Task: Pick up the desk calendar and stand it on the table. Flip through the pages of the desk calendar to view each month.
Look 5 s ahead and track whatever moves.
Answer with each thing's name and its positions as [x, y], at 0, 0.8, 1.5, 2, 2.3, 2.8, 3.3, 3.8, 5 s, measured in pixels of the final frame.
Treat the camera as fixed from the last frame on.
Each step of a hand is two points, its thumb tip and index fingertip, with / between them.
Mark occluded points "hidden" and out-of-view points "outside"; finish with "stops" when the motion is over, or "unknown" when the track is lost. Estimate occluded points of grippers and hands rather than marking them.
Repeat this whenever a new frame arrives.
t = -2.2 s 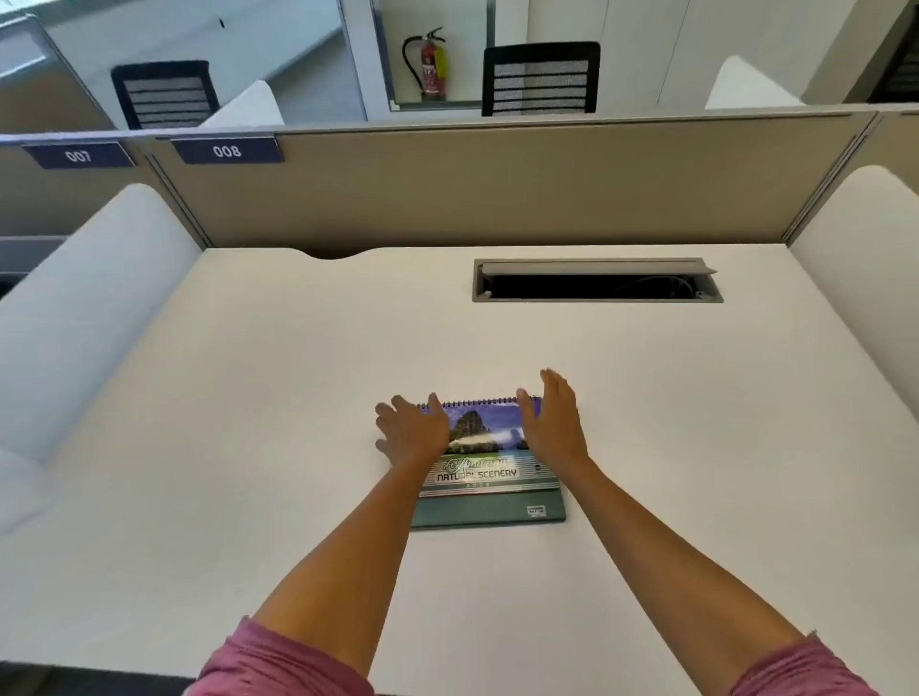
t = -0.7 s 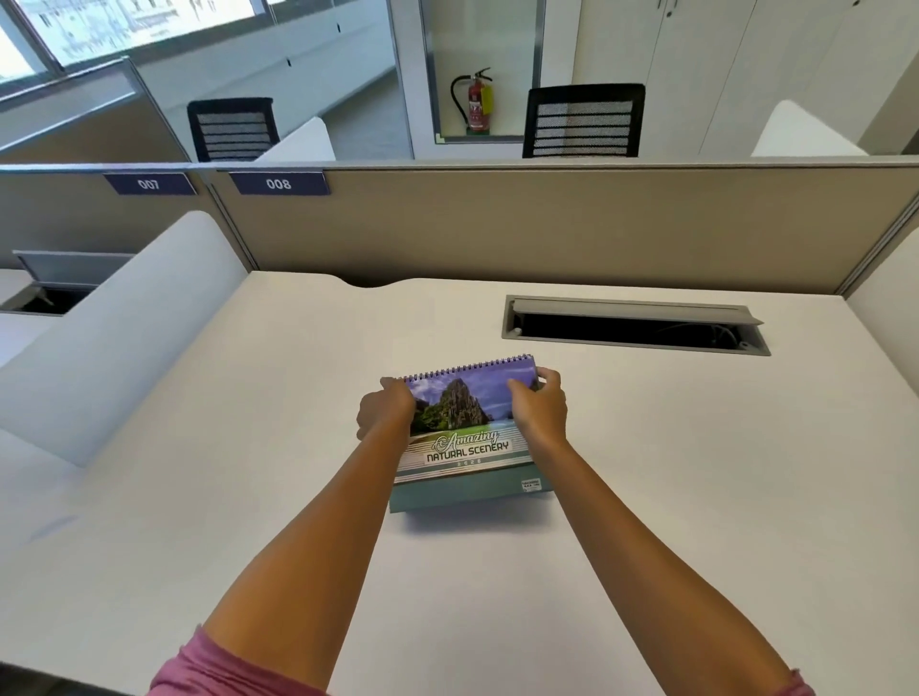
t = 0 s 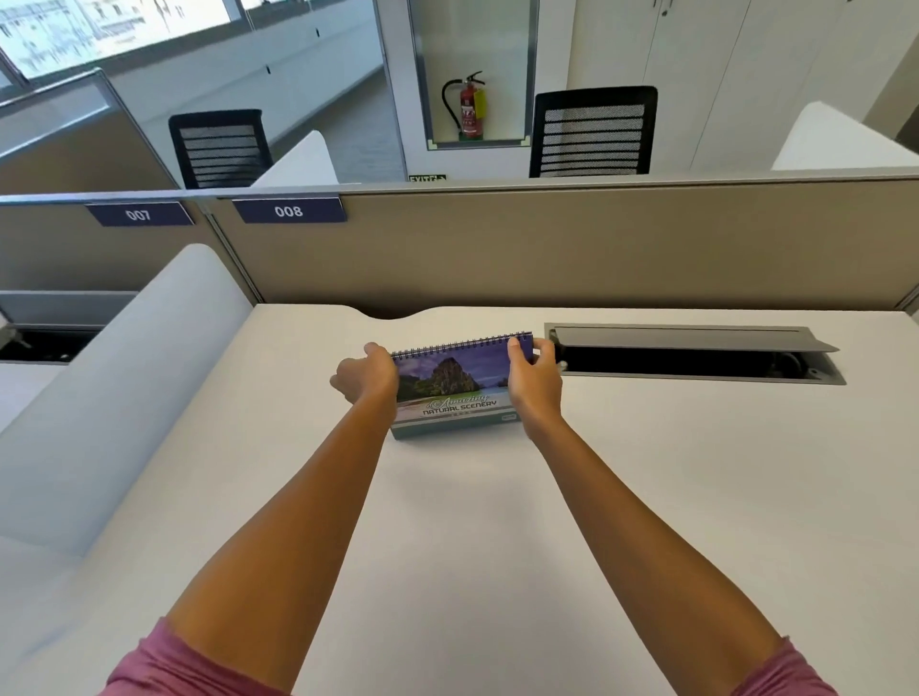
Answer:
spiral-bound desk calendar: [454, 386] [430, 355] [426, 349] stops
left hand: [368, 350]/[366, 365] [360, 313]/[355, 350] [355, 309]/[352, 342] [355, 309]/[351, 341] [356, 309]/[348, 342] [359, 309]/[350, 341] [318, 313]/[346, 330] [347, 315]/[352, 329] [353, 315]/[351, 333]
right hand: [516, 341]/[522, 345] [501, 309]/[494, 339] [500, 317]/[485, 326] [491, 379]/[498, 366] [490, 371]/[504, 370] [498, 367]/[498, 373] [540, 264]/[464, 299] [514, 294]/[508, 298] [491, 372]/[501, 371]

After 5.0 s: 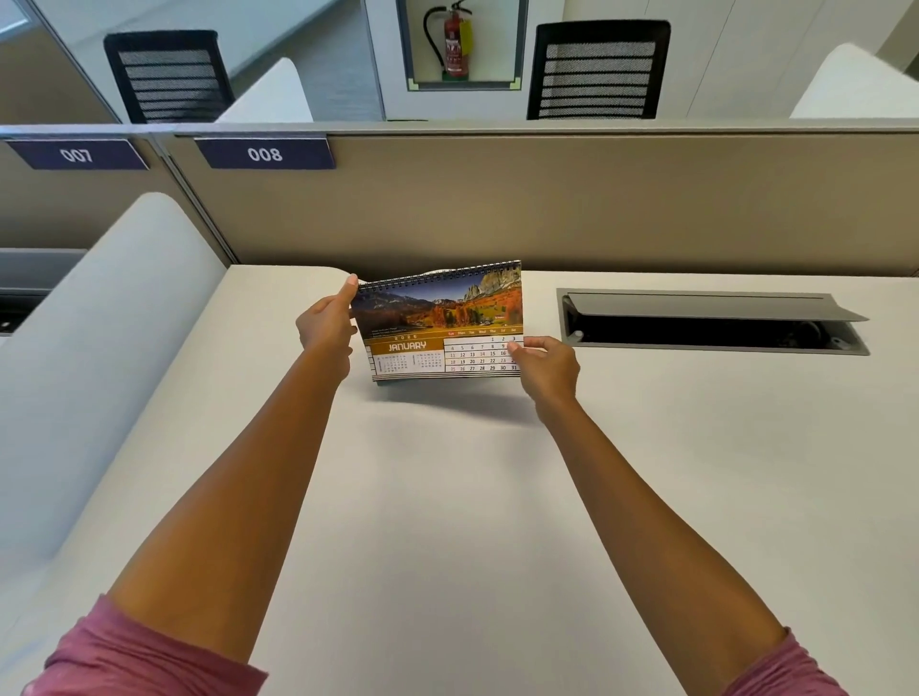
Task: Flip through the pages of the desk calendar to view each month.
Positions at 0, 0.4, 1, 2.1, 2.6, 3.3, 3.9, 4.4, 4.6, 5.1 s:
left hand: [355, 282]/[352, 303] [325, 273]/[354, 295] [346, 275]/[356, 296] [354, 279]/[353, 306] [358, 281]/[353, 304] [342, 304]/[357, 305] [352, 281]/[359, 304] stops
right hand: [512, 346]/[521, 344] [506, 305]/[502, 311] [537, 240]/[520, 250] [506, 345]/[523, 340] [510, 344]/[508, 344] [567, 203]/[510, 234] [498, 354]/[521, 332] [507, 356]/[523, 355] [510, 356]/[525, 354] [520, 353]/[527, 357]

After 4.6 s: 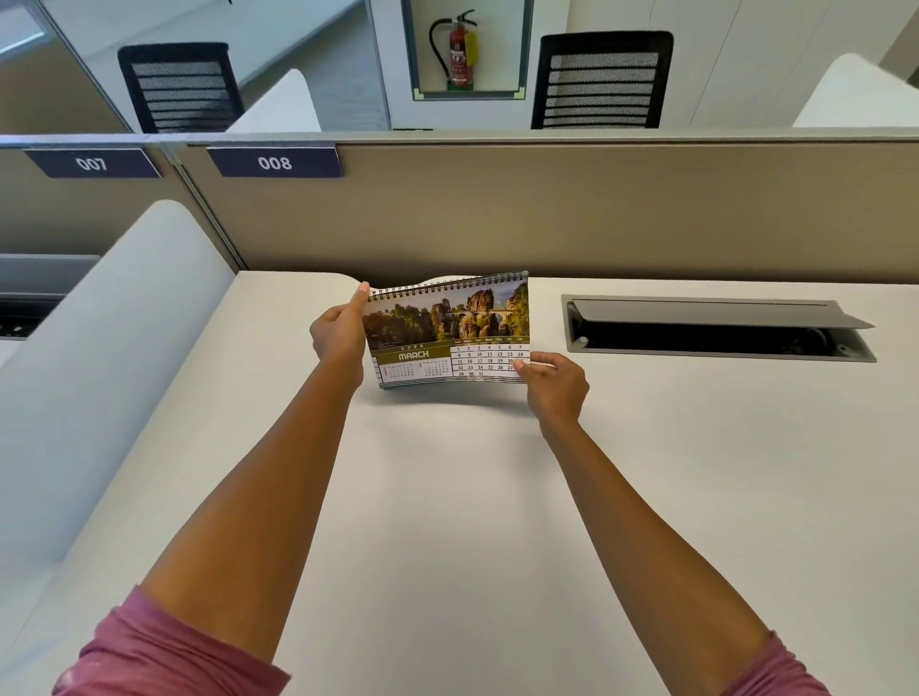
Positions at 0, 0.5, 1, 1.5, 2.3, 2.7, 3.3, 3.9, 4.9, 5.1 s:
left hand: [363, 286]/[367, 309] [363, 285]/[364, 310] [367, 284]/[362, 307] [336, 299]/[359, 307] [365, 285]/[364, 311] [366, 287]/[367, 312] [356, 283]/[364, 308] [344, 307]/[365, 308] [363, 289]/[359, 316] [363, 288]/[360, 316]
right hand: [516, 362]/[531, 360] [525, 358]/[532, 363] [525, 333]/[521, 336] [530, 209]/[510, 226] [527, 347]/[528, 323] [511, 356]/[525, 362] [524, 361]/[520, 355] [560, 222]/[514, 231] [492, 369]/[510, 343] [502, 363]/[522, 352]

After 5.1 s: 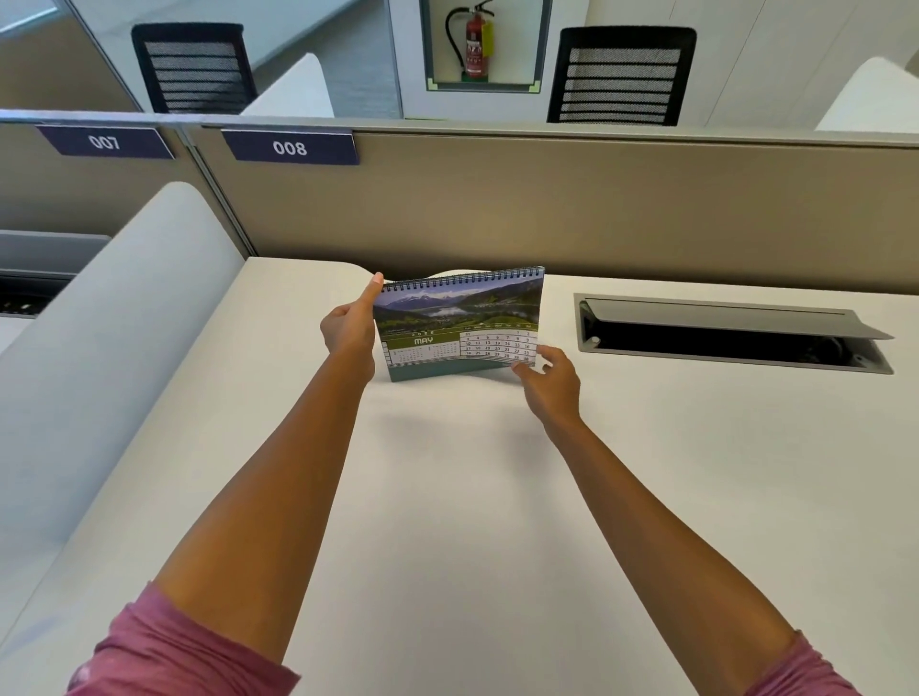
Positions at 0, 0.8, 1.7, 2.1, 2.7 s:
left hand: [376, 279]/[372, 307] [379, 274]/[370, 298] [347, 269]/[364, 290] [381, 277]/[370, 299] [369, 281]/[350, 291]
right hand: [515, 360]/[534, 350] [542, 334]/[528, 349] [589, 222]/[522, 245] [557, 247]/[525, 259] [512, 294]/[525, 259]

